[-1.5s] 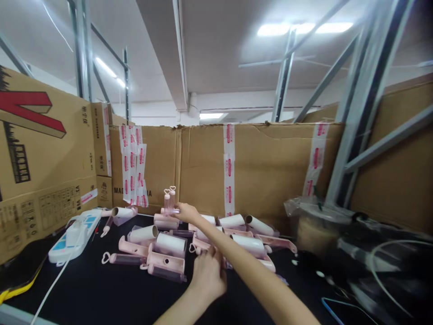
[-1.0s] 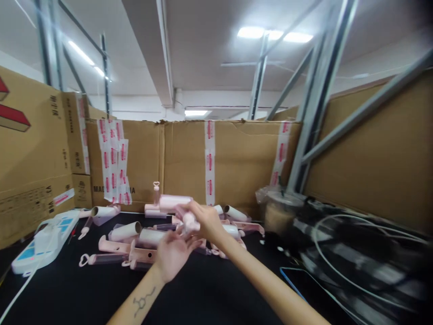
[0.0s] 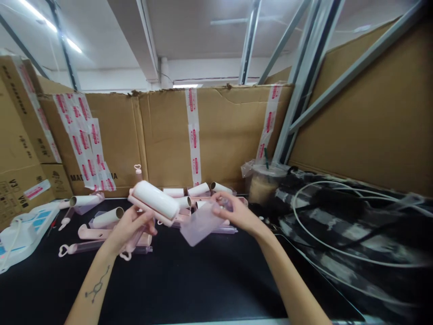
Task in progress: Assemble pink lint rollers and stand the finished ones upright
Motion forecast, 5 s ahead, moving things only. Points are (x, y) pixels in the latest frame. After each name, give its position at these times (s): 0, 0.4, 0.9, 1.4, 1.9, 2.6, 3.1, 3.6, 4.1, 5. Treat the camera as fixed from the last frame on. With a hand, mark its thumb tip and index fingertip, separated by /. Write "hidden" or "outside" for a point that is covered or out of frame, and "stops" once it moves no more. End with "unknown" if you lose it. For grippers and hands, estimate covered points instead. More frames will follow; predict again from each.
pink lint roller frame: (152, 212) (168, 217) (185, 267) (186, 254) (175, 258) (165, 247) (176, 252) (188, 244) (186, 273) (187, 276)
white lint roll: (156, 199) (167, 206) (174, 258) (174, 253) (165, 252) (157, 244) (165, 249) (174, 241) (145, 217) (166, 231)
clear roller cover: (202, 224) (187, 241) stops
clear handle with heart loop: (133, 240) (173, 255) (214, 290) (209, 257) (204, 274) (200, 262) (198, 255) hidden hidden (206, 265)
clear-handled screwdriver: (220, 204) (221, 209) (223, 217) (226, 226) (218, 242) (197, 261) (205, 235) (210, 234) (191, 248) (196, 229)
left hand: (154, 215)/(156, 215) (157, 217)/(179, 217) (172, 221)/(182, 229) (178, 229)/(184, 221) (174, 224)/(180, 225) (165, 217)/(165, 220) (173, 216)/(172, 219) (184, 215)/(178, 213) (151, 208)/(142, 201) (176, 235)/(184, 224)
right hand: (209, 211)/(208, 205) (196, 237)/(194, 216) (183, 231)/(182, 228) (216, 211)/(211, 228) (199, 233)/(198, 244) (183, 239)/(176, 241) (190, 226)/(188, 218) (193, 220)/(201, 225) (180, 240)/(183, 241) (187, 236)/(183, 217)

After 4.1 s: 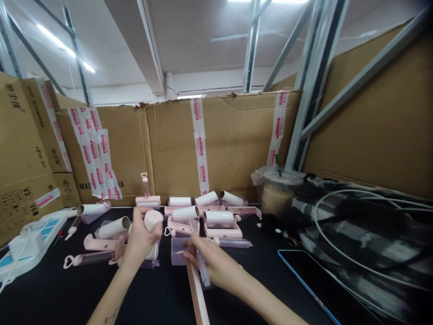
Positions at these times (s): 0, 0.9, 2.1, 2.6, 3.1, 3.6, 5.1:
pink lint roller frame: (197, 293) (198, 298) (198, 298) (198, 298) (198, 298) (198, 298) (196, 254)
white lint roll: (152, 227) (173, 244) (175, 226) (163, 218) (190, 245) stops
clear handle with heart loop: hidden (218, 284) (218, 284) (218, 284) (218, 284) (203, 283) hidden
clear-handled screwdriver: (201, 264) (206, 242) hidden hidden (230, 235) (226, 293) (218, 287)
left hand: (157, 218)/(149, 210) (184, 249)/(192, 236) (158, 215)/(160, 206) (151, 213)/(151, 203) (207, 250)/(206, 229) (164, 240)/(168, 230) (198, 270)/(205, 274)
right hand: (188, 254)/(192, 255) (196, 250)/(192, 228) (193, 235)/(193, 224) (199, 242)/(195, 229) (222, 232)/(216, 227) (216, 285)/(212, 286) (189, 260)/(201, 261)

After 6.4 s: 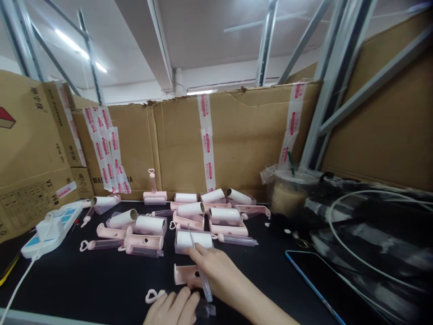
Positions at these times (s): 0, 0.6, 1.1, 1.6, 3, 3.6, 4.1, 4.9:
pink lint roller frame: (193, 274) (195, 254) stops
clear handle with heart loop: (189, 306) (196, 267) stops
pink lint roller frame: (155, 196) (155, 196) (154, 196) (166, 193) (193, 238) (193, 239) (197, 271) (187, 265)
white lint roll: hidden hidden hidden (166, 190) (194, 222) (192, 222) (184, 265) (175, 262)
clear roller cover: (155, 200) (155, 200) (153, 200) (165, 190) (250, 249) (242, 257) stops
clear handle with heart loop: (153, 181) (153, 181) (152, 181) (163, 217) (173, 270) (213, 279) (231, 288) (235, 272)
clear-handled screwdriver: (203, 276) (221, 253) (200, 215) (184, 186) (293, 260) (234, 220) (230, 242) (222, 283)
left hand: (188, 302)/(195, 291) (194, 271)/(199, 258) (200, 268)/(196, 254) (149, 219)/(157, 222) (181, 217)/(189, 218) (159, 207)/(189, 218) (190, 230)/(194, 237) (187, 231)/(184, 236)
right hand: (194, 282)/(187, 257) (212, 262)/(202, 240) (155, 193)/(157, 189) (176, 198)/(172, 192) (266, 256)/(263, 233) (207, 216)/(202, 208) unknown

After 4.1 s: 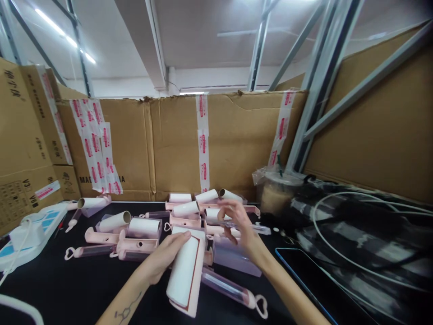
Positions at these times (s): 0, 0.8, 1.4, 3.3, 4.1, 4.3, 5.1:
pink lint roller frame: (196, 275) (185, 269) (196, 271) outside outside stops
white lint roll: (183, 270) (171, 266) (184, 269) (95, 225) (216, 246) (227, 233) (251, 249)
clear handle with heart loop: (231, 291) (236, 275) (239, 263) (210, 281) (198, 292) stops
clear-handled screwdriver: (232, 246) (225, 287) (220, 296) (154, 305) (263, 254) (253, 239) (308, 252)
left hand: (189, 233)/(192, 239) (186, 234)/(183, 239) (182, 227)/(176, 235) (117, 213)/(89, 212) (214, 249)/(216, 233) (216, 238)/(221, 227) (257, 262)/(254, 236)

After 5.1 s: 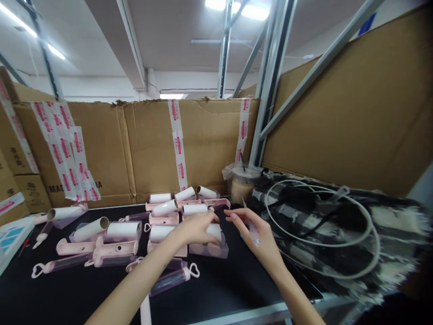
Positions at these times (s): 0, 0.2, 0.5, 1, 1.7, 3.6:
pink lint roller frame: (145, 305) (145, 305) (143, 300) (137, 243) (144, 210) (116, 272)
clear handle with heart loop: (173, 279) (173, 279) (165, 282) (162, 237) (165, 218) (82, 260)
clear-handled screwdriver: (252, 229) (245, 245) (197, 293) (174, 252) hidden (135, 292)
left hand: (219, 244)/(218, 223) (218, 243)/(210, 224) (153, 272)/(140, 274) (141, 229)/(144, 220) (153, 209)/(146, 207) (73, 286)/(69, 272)
right hand: (230, 216)/(226, 214) (226, 234)/(222, 229) (180, 283)/(178, 278) (165, 245)/(169, 241) (160, 232)/(166, 229) (135, 278)/(129, 273)

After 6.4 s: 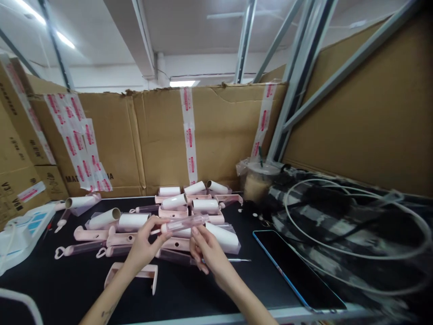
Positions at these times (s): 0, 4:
clear handle with heart loop: (184, 224) (185, 273)
left hand: (169, 232)/(169, 223) (90, 284)/(90, 267)

